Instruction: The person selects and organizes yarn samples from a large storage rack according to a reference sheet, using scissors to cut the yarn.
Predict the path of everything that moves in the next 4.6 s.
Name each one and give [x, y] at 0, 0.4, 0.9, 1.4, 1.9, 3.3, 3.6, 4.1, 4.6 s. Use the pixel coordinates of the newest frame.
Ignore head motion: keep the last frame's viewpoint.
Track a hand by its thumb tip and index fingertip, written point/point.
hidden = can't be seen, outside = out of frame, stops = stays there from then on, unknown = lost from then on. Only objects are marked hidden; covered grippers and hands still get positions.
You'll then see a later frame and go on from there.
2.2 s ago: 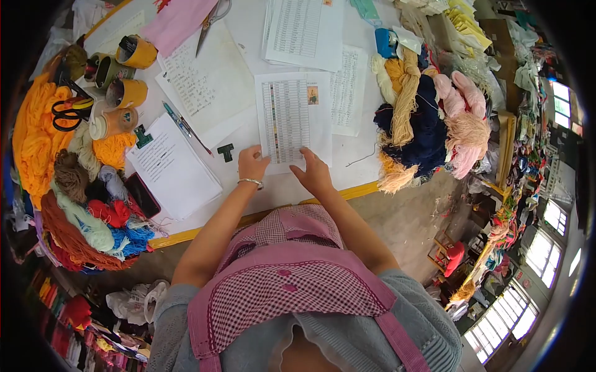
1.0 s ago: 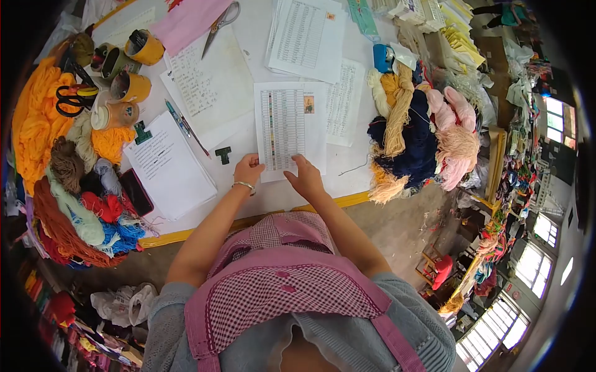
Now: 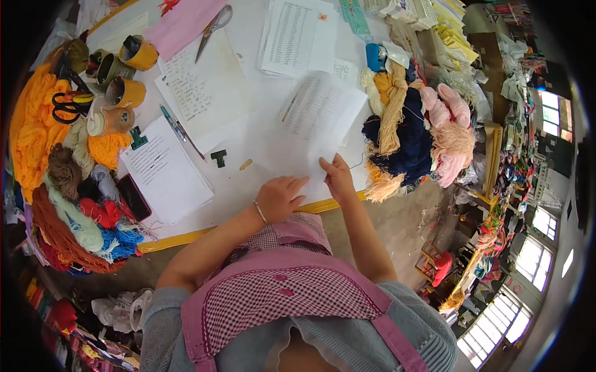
printed color chart sheet with small picture: [315, 121] [320, 136] [321, 126] [320, 110] [268, 88] [250, 97] stops
dark green binder clip: [219, 157] [219, 157] [218, 158] [227, 163] [213, 144] hidden [151, 92] stops
pink fabric piece: [183, 25] [183, 25] [183, 25] [183, 25] [183, 25] [183, 25] [185, 18] [246, 30] [395, 47]
left hand: [299, 195]/[303, 180] [244, 186]/[247, 180] [228, 174]/[224, 157] [224, 171]/[223, 158] [217, 151]/[208, 140] [165, 87]/[157, 78] [179, 65]/[173, 51] [232, 89]/[237, 70] [236, 156]/[236, 147]
right hand: [321, 161]/[320, 156] [335, 161]/[337, 161] [341, 159]/[342, 157] [311, 125]/[317, 124] [257, 117]/[260, 112] [315, 144]/[324, 122] [314, 144]/[323, 121] [274, 54]/[263, 50] [409, 76]/[423, 80]

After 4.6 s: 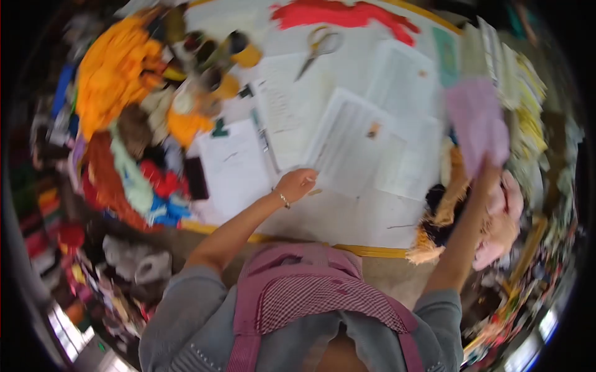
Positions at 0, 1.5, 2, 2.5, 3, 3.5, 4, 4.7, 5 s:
pink fabric piece: [478, 124] [481, 149] stops
red pencil: [272, 156] [262, 124] [269, 132] stops
left hand: [311, 184]/[313, 175] [287, 148]/[289, 139] [302, 161]/[300, 157] [290, 189]/[282, 178] [287, 201]/[282, 177] [287, 204]/[279, 179] [287, 205]/[279, 178] [288, 199]/[280, 183] [287, 202]/[280, 177]
right hand: [483, 158]/[493, 164] [343, 200]/[346, 176] [349, 205]/[346, 183] [365, 207]/[382, 200] [416, 172]/[418, 174] [492, 79]/[497, 77] [489, 82]/[491, 80] [489, 81]/[493, 74] [497, 80]/[495, 76]

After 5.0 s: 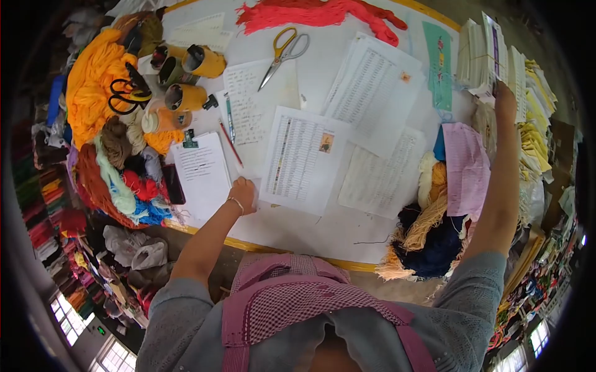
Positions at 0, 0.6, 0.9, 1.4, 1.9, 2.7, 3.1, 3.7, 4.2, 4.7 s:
printed color chart sheet with small picture: [304, 161] [304, 161] [304, 161] [304, 161] [304, 161] [304, 161] [298, 167] [262, 251] [344, 320] [386, 334]
purple and white thread organizer card: [495, 54] [496, 67] [495, 66] [495, 66] [495, 63] [482, 228] [420, 304] [328, 362] [348, 364] outside
left hand: [253, 210]/[247, 185] [256, 209]/[248, 187] [386, 160]/[394, 152] [455, 103]/[462, 93] [482, 119]/[483, 112] [285, 157]/[274, 145] [262, 169]/[259, 166] [234, 247]/[234, 244] [317, 324]/[322, 322] [381, 338]/[391, 337]
right hand: [499, 88]/[497, 83] [506, 91]/[506, 87] [507, 90]/[505, 79] [510, 93]/[507, 82] [513, 92]/[510, 83] [478, 261]/[480, 252] [423, 331]/[437, 333] [371, 368]/[375, 368] [370, 360]/[374, 358] [386, 370]/[389, 368]

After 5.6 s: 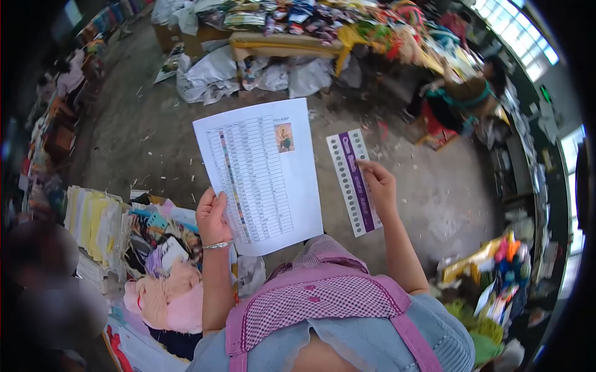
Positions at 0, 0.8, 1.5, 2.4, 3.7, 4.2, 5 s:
printed color chart sheet with small picture: [261, 177] [173, 69] [99, 86] [104, 42] [125, 12] [135, 2] outside
purple and white thread organizer card: [355, 182] [207, 54] [117, 57] hidden [154, 19] [160, 11] outside
left hand: [221, 195]/[224, 186] [152, 85]/[154, 84] [91, 105]/[92, 106] [94, 51]/[96, 51] [119, 16]/[119, 16] [129, 5]/[129, 5] outside
right hand: [365, 169]/[360, 161] [192, 45]/[196, 47] [120, 56]/[118, 54] [165, 57]/[165, 58] [151, 20]/[158, 17] [156, 11]/[164, 9] outside

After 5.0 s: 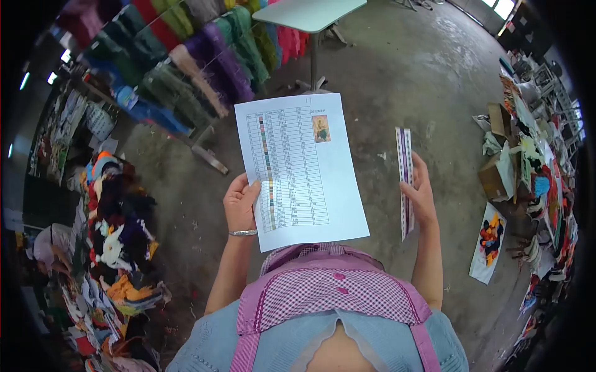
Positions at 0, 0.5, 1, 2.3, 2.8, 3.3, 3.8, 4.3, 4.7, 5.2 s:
printed color chart sheet with small picture: [300, 171] [321, 72] [328, 24] [315, 13] stops
purple and white thread organizer card: [405, 183] [376, 63] [363, 14] [331, 2] stops
left hand: [256, 183]/[256, 173] [289, 58]/[289, 55] [313, 15]/[309, 14] outside outside outside outside outside outside outside
right hand: [399, 187]/[411, 155] [373, 64]/[376, 45] [364, 10]/[359, 7] outside outside outside outside outside outside outside

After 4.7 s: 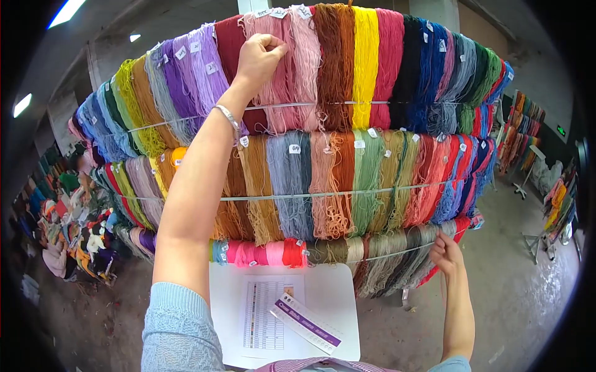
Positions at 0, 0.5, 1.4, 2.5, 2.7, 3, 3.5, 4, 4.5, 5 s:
dusty pink yarn strands: [430, 253] [361, 178] [396, 260] [395, 254] [379, 242] [345, 197] [406, 354] outside [218, 370] [225, 367]
left hand: [285, 44]/[282, 47] [286, 56]/[286, 65] [285, 74]/[282, 76] [288, 56]/[288, 57] [300, 85]/[304, 86] [348, 205]/[344, 205] [221, 316]/[224, 314] [179, 346]/[229, 355] [200, 343]/[213, 344] [208, 338]/[222, 339]
right hand: [441, 232]/[439, 235] [365, 122]/[352, 123] [427, 271]/[426, 273] [407, 221]/[405, 226] [387, 198]/[380, 202] [355, 158]/[343, 159] [423, 351]/[420, 354] outside/[222, 371] [219, 356]/[217, 351] [223, 350]/[222, 345]

